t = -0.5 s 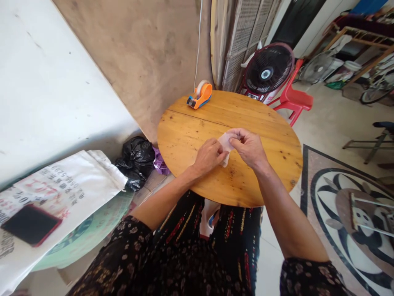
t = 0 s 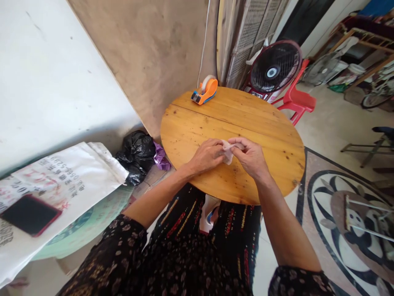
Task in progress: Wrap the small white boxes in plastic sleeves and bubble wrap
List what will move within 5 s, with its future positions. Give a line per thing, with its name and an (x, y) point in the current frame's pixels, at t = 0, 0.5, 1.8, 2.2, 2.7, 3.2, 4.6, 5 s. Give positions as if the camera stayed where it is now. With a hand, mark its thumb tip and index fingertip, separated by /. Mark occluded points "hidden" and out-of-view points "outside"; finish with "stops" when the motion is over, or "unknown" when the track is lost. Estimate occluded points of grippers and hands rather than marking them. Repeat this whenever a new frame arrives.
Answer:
left hand: (222, 155)/(227, 153) (224, 158)/(226, 151) (221, 153)/(220, 157) (221, 152)/(219, 156) (220, 152)/(218, 156) (212, 160)/(222, 143) (224, 158)/(231, 151) (234, 145)/(232, 148)
right hand: (231, 148)/(227, 144) (231, 152)/(227, 146) (232, 148)/(229, 143) (230, 152)/(225, 147) (228, 157)/(225, 152) (226, 162)/(221, 151) (231, 162)/(228, 151) (233, 152)/(233, 147)

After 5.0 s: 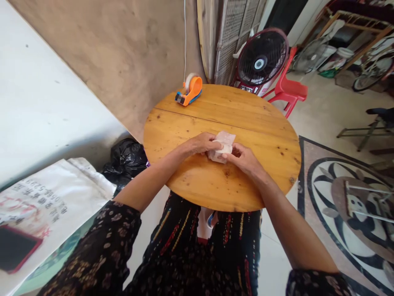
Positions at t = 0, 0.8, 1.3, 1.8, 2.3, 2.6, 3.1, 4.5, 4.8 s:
left hand: (222, 148)/(221, 150) (216, 139)/(216, 147) (219, 139)/(216, 148) (220, 136)/(215, 142) (212, 137)/(216, 140) (218, 140)/(219, 146) (220, 144)/(218, 144) stops
right hand: (221, 156)/(222, 149) (222, 149)/(234, 141) (223, 148)/(223, 146) (224, 143)/(223, 143) (224, 142)/(226, 141) (224, 142)/(224, 146) (228, 145)/(223, 143) (222, 131)/(222, 134) (222, 131)/(223, 134)

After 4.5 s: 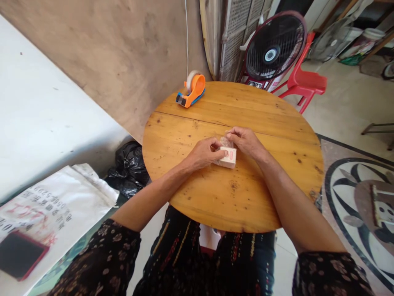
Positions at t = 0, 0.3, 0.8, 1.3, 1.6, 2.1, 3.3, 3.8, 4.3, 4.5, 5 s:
left hand: (226, 153)/(221, 152) (226, 153)/(221, 151) (225, 152)/(220, 150) (225, 152)/(221, 142) (226, 152)/(226, 143) (224, 154)/(227, 149) (220, 154)/(226, 150) (220, 155)/(226, 149) (224, 162)/(226, 143) (223, 159)/(225, 141) (225, 154)/(225, 141)
right hand: (227, 136)/(227, 139) (227, 137)/(229, 139) (228, 139)/(231, 142) (229, 143)/(229, 147) (229, 145)/(228, 150) (229, 150)/(225, 153) (232, 153)/(221, 157) (242, 145)/(232, 148) (229, 165)/(226, 151) (231, 160)/(227, 152) (229, 161)/(226, 142)

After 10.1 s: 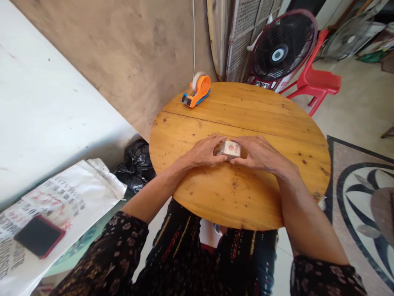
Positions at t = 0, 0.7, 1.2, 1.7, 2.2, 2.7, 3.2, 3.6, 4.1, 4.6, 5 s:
left hand: (225, 158)/(229, 140) (225, 161)/(226, 137) (225, 160)/(228, 144) (224, 157)/(227, 146) (224, 156)/(227, 144) (223, 157)/(226, 147) stops
right hand: (232, 159)/(228, 145) (232, 161)/(230, 147) (232, 160)/(230, 150) (231, 157)/(230, 148) (232, 156)/(232, 149) (229, 158)/(231, 149) (229, 151)/(228, 146) (229, 150)/(227, 146) (230, 150)/(225, 144) (227, 150)/(225, 148) (229, 147)/(226, 150)

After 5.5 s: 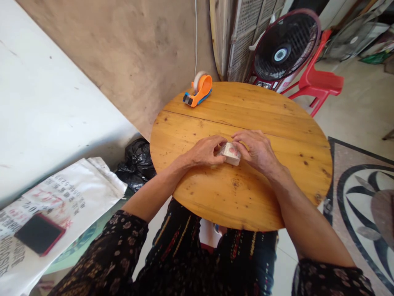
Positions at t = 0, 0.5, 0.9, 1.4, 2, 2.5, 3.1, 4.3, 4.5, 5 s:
right hand: (233, 143)/(232, 145) (232, 146)/(230, 149) (231, 146)/(230, 148) (231, 148)/(229, 150) (231, 148)/(230, 151) (230, 147)/(231, 151) (237, 141)/(238, 145) (233, 156)/(232, 147) (233, 159)/(232, 142) (234, 159)/(231, 144)

